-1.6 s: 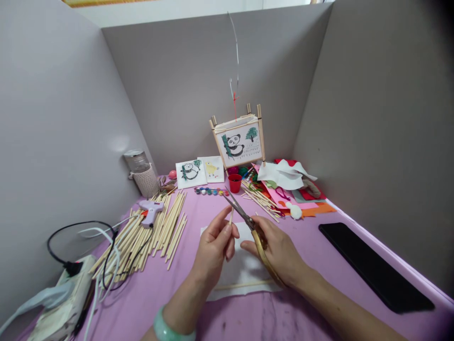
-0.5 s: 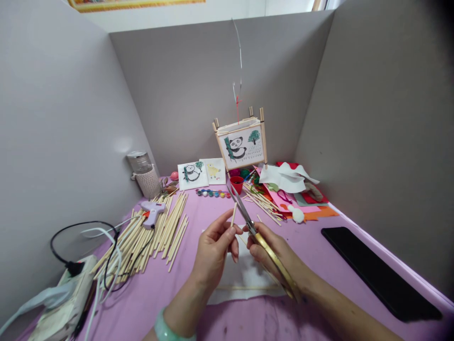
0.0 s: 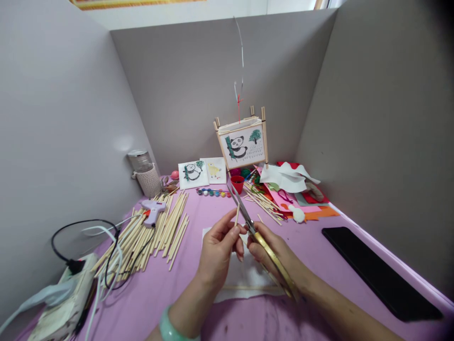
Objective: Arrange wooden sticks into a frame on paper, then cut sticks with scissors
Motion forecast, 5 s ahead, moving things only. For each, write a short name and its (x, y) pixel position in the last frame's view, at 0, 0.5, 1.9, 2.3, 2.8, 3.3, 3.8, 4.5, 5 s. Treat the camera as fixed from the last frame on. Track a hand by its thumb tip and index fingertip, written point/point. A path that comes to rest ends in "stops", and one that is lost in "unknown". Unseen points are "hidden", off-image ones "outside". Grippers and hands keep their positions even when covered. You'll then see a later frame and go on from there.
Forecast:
gold-handled scissors: (255, 234) (255, 234) (256, 230) (254, 234) (254, 233) (260, 223) (251, 234) stops
thin wooden stick: (236, 222) (237, 221) (232, 219) (234, 220) (235, 220) (230, 218) (213, 216) (208, 214) (208, 216)
left hand: (240, 226)/(238, 209) (241, 226)/(238, 208) (234, 224)/(233, 208) (238, 225)/(234, 208) (240, 223)/(234, 206) (236, 223)/(237, 213) (220, 225)/(215, 205) (217, 221)/(209, 199) (219, 220)/(210, 199)
right hand: (247, 245)/(244, 237) (245, 242)/(244, 239) (245, 239)/(246, 229) (242, 244)/(243, 235) (242, 240)/(241, 233) (248, 229)/(251, 221) (259, 242)/(249, 230) (255, 243)/(247, 232) (256, 241)/(249, 235)

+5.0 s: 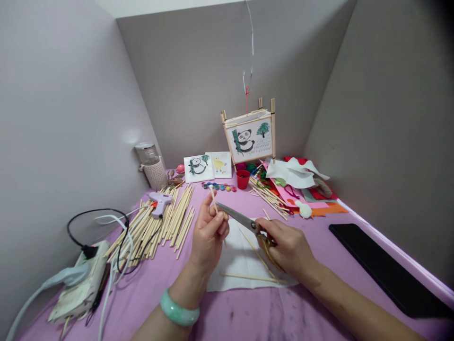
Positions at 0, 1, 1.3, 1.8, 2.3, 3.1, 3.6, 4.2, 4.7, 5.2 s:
gold-handled scissors: (257, 229) (257, 229) (257, 229) (265, 226) (261, 231) (262, 228) (267, 226) stops
thin wooden stick: (216, 207) (212, 209) (212, 208) (223, 209) (232, 230) (242, 229) (250, 221) (249, 220) (250, 219) (244, 223)
left hand: (226, 212)/(217, 192) (222, 213)/(215, 193) (222, 212)/(215, 193) (226, 206)/(232, 200) (235, 212)/(238, 213) (249, 208)/(246, 213) (254, 207)/(254, 214) (255, 207)/(252, 214) (256, 207)/(254, 216) (249, 208)/(248, 215)
right hand: (262, 234)/(255, 228) (266, 234)/(256, 223) (267, 234)/(256, 224) (254, 239)/(252, 226) (253, 245)/(249, 232) (256, 238)/(250, 231) (263, 232)/(255, 231) (262, 234)/(255, 231) (261, 232)/(256, 233) (257, 230)/(254, 226)

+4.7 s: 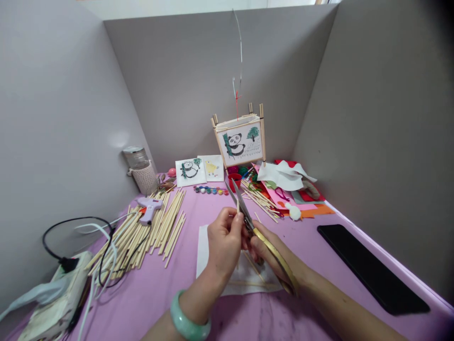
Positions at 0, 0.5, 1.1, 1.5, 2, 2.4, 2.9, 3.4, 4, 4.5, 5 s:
thin wooden stick: (238, 224) (232, 228) (228, 215) (227, 213) stops
left hand: (244, 212)/(243, 220) (237, 212)/(237, 219) (233, 213)/(235, 204) (234, 213)/(237, 207) (233, 215)/(234, 205) (230, 215)/(230, 205) (231, 215)/(233, 206) (231, 215)/(231, 205) (229, 212)/(229, 203) (230, 214)/(230, 204) (230, 213)/(233, 205)
right hand: (248, 237)/(245, 238) (245, 235)/(243, 230) (241, 238)/(252, 218) (244, 236)/(254, 215) (247, 235)/(255, 218) (247, 235)/(255, 224) (245, 238)/(255, 219) (246, 235)/(254, 227) (247, 232)/(257, 220) (246, 232)/(255, 216) (247, 232)/(256, 216)

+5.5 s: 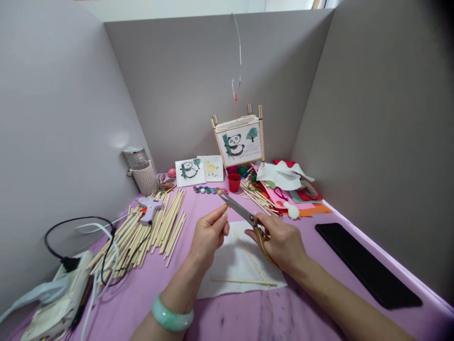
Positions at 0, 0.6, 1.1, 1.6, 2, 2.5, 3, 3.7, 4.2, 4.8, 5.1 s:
right hand: (248, 231)/(255, 223) (242, 237)/(244, 226) (239, 241)/(246, 223) (239, 240)/(249, 225) (238, 240)/(247, 226) (237, 241)/(245, 231) (239, 238)/(247, 231) (242, 235)/(250, 221) (244, 233)/(252, 218) stops

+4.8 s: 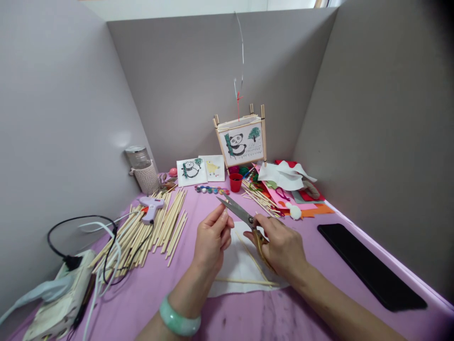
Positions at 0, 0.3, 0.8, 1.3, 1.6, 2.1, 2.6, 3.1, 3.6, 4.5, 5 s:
thin wooden stick: (225, 210) (224, 210) (233, 217) stops
left hand: (232, 212)/(232, 205) (229, 212)/(228, 201) (237, 219)/(237, 219) (237, 215)/(236, 231) (235, 215)/(233, 233) (235, 215)/(233, 233) (236, 216)/(236, 232) (237, 217)/(236, 233) (237, 217)/(239, 229) (237, 217)/(239, 232) (237, 216)/(239, 228)
right hand: (247, 232)/(255, 224) (247, 231)/(255, 221) (249, 232)/(253, 215) (255, 230)/(253, 215) (257, 233)/(253, 215) (257, 231)/(254, 214) (256, 231)/(254, 214) (253, 232)/(252, 215) (252, 232)/(253, 215) (247, 233)/(253, 216) (247, 234)/(252, 216)

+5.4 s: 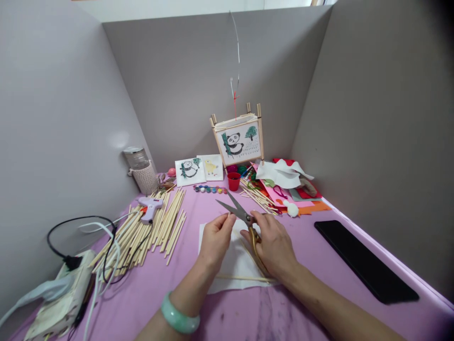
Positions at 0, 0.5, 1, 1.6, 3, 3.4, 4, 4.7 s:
gold-handled scissors: (250, 224) (265, 221) (262, 224) (254, 238) (304, 200) (280, 211) (262, 222) (255, 225)
thin wooden stick: (229, 215) (227, 212) (215, 213) (206, 219) (265, 222) (252, 249) (228, 242) (228, 223)
left hand: (235, 213)/(237, 226) (231, 212)/(235, 209) (222, 207)/(225, 212) (198, 208)/(197, 210) (248, 234)/(247, 239) (259, 246)/(259, 252) (235, 224)/(239, 221) (233, 214)/(232, 204)
right hand: (245, 230)/(251, 214) (251, 222)/(256, 214) (250, 228)/(253, 215) (242, 245)/(240, 233) (286, 200)/(289, 194) (267, 214)/(269, 207) (251, 226)/(253, 218) (248, 230)/(243, 225)

